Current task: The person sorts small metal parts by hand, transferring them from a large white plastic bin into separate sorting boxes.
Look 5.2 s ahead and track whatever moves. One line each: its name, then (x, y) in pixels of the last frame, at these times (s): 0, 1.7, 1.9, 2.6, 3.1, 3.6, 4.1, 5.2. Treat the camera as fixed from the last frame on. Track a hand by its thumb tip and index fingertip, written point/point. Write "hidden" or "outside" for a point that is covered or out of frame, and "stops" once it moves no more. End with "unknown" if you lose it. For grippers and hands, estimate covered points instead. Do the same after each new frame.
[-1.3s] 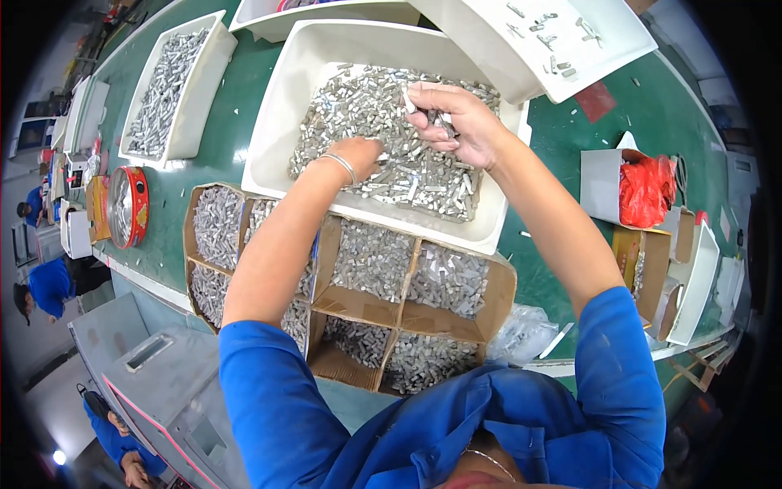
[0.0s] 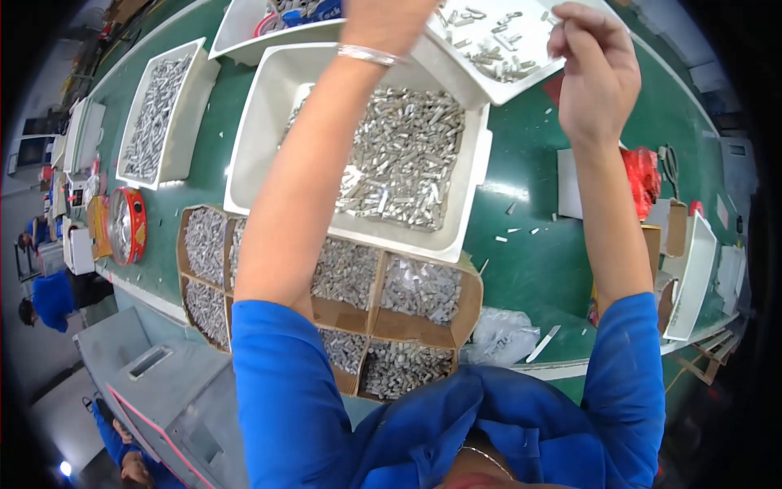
left hand: outside (336, 217)/(330, 208) (307, 175)/(305, 174) (309, 207)/(307, 192) (325, 185)/(325, 176) (324, 182)/(327, 175) (341, 190)/(331, 185) (342, 161)/(336, 169)
right hand: (560, 34)/(556, 24) (358, 172)/(356, 168) (353, 188)/(350, 179) (347, 192)/(345, 190) (359, 187)/(360, 181) (369, 187)/(367, 188) (382, 194)/(378, 190) (362, 195)/(363, 197)

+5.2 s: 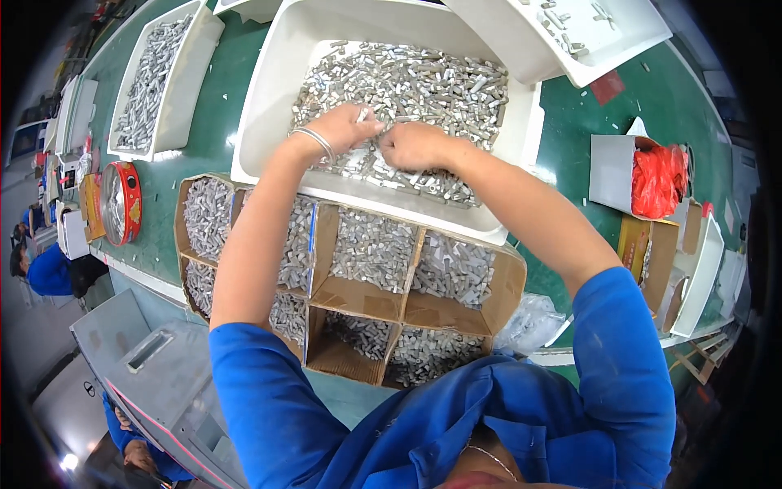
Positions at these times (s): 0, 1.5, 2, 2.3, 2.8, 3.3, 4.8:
handful of small metal parts: (364, 116) (366, 159) (356, 146) (264, 98) (354, 122) hidden (377, 163)
handful of small metal parts: hidden hidden hidden (368, 118) (413, 157) (413, 106) (426, 184)
left hand: (376, 121)/(367, 129) (366, 179)/(369, 174) (361, 158)/(361, 154) (254, 79)/(278, 74) (370, 103)/(375, 115) (394, 174)/(388, 168) (375, 183)/(371, 178)
right hand: (394, 160)/(393, 162) (386, 155)/(384, 154) (394, 185)/(398, 177) (376, 130)/(371, 139) (427, 159)/(425, 160) (396, 98)/(417, 116) (439, 190)/(438, 189)

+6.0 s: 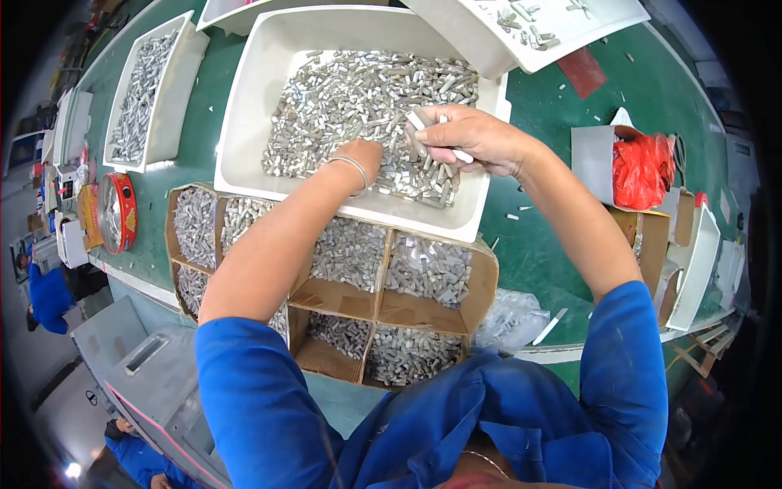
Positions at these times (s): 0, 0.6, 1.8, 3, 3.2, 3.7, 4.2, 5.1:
handful of small metal parts: (437, 134) (460, 129) (521, 19) hidden hidden hidden hidden hidden
handful of small metal parts: hidden hidden hidden hidden hidden (407, 82) (402, 90) (395, 103)
left hand: (369, 170)/(368, 161) (346, 130)/(345, 123) outside (392, 192)/(383, 185) (373, 166)/(364, 170) (359, 96)/(360, 99) (346, 117)/(340, 116) (363, 179)/(365, 171)
right hand: (420, 136)/(432, 145) (448, 128)/(441, 137) (560, 6)/outside (421, 144)/(414, 140) (418, 150)/(414, 147) (396, 95)/(395, 99) (392, 142)/(393, 136) (383, 93)/(381, 105)

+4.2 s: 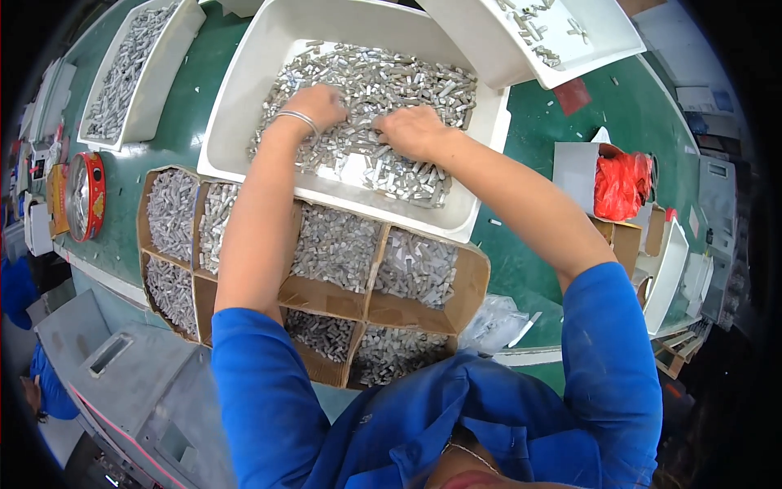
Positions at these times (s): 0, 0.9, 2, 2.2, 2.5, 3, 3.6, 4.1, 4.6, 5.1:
handful of small metal parts: hidden hidden (324, 87) (322, 86) (319, 84) (315, 82) hidden hidden hidden (263, 85)
handful of small metal parts: (407, 90) (396, 103) hidden hidden hidden (411, 78) (413, 75) (415, 73) (403, 76) (390, 80)
left hand: (341, 112)/(334, 109) (352, 176)/(353, 168) (336, 68)/(333, 72) (358, 87)/(346, 95) (359, 114)/(348, 108) (331, 74)/(332, 83) (334, 129)/(332, 128) (353, 137)/(341, 126) (328, 95)/(332, 89) (283, 81)/(281, 94)
right hand: (385, 141)/(385, 135) (386, 91)/(381, 103) (372, 148)/(368, 135) (372, 138)/(367, 128) (374, 133)/(375, 128) (412, 57)/(400, 67) (381, 107)/(394, 100) (403, 53)/(398, 64) (370, 87)/(373, 85) (377, 50)/(371, 66)

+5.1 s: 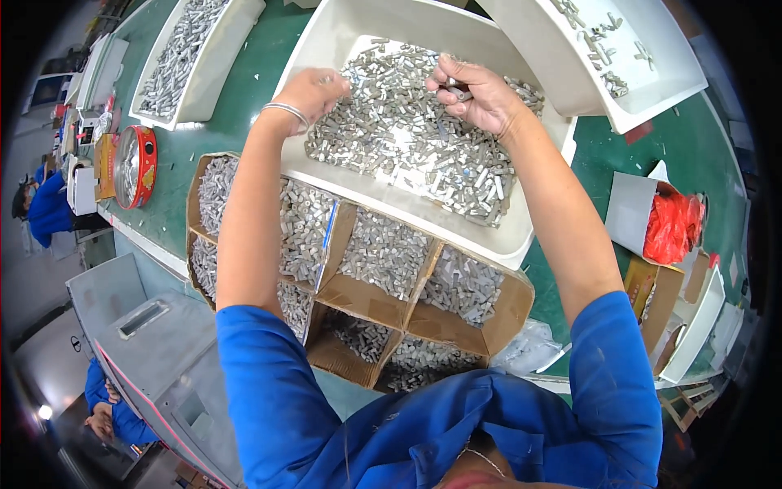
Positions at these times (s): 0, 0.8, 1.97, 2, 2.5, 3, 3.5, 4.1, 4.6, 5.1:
handful of small metal parts: (325, 81) hidden hidden hidden hidden hidden (438, 121) (431, 130) (426, 138) hidden
handful of small metal parts: (456, 89) (454, 104) (441, 115) (441, 115) (444, 117) (455, 129) (466, 141) (474, 137) (481, 134) hidden
left hand: (345, 78)/(343, 91) (333, 127)/(334, 123) (322, 149)/(320, 136) (324, 148)/(322, 135) (349, 160)/(345, 141) (366, 126)/(360, 125) (447, 140)/(445, 141) (423, 176)/(427, 170) (432, 156)/(434, 155) (403, 177)/(406, 169)
right hand: (443, 57)/(437, 72) (430, 83)/(427, 84) (414, 94)/(412, 97) (415, 94)/(413, 97) (416, 97)/(415, 98) (439, 141)/(434, 138) (469, 154)/(468, 151) (467, 178)/(467, 174) (456, 121)/(469, 135) (456, 178)/(456, 169)

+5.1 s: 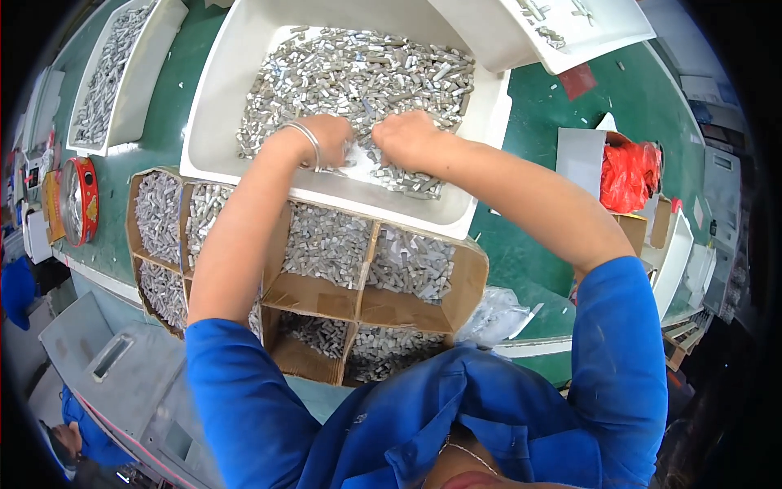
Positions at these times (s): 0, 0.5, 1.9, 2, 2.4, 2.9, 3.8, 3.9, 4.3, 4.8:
handful of small metal parts: hidden hidden (290, 72) (295, 75) (306, 66) outside hidden hidden hidden hidden
handful of small metal parts: hidden hidden hidden hidden (398, 120) outside hidden hidden hidden hidden
left hand: (336, 163)/(338, 154) (343, 177)/(347, 165) (288, 50)/(314, 48) (292, 53)/(315, 49) (295, 41)/(328, 33) outside (386, 195)/(389, 186) (368, 185)/(370, 176) (335, 147)/(340, 145) (339, 169)/(347, 163)
right hand: (391, 156)/(390, 146) (383, 132)/(392, 125) (398, 175)/(395, 169) (400, 170)/(396, 168) (374, 95)/(368, 112) outside (414, 151)/(409, 149) (424, 167)/(417, 166) (415, 191)/(407, 182) (392, 123)/(392, 128)

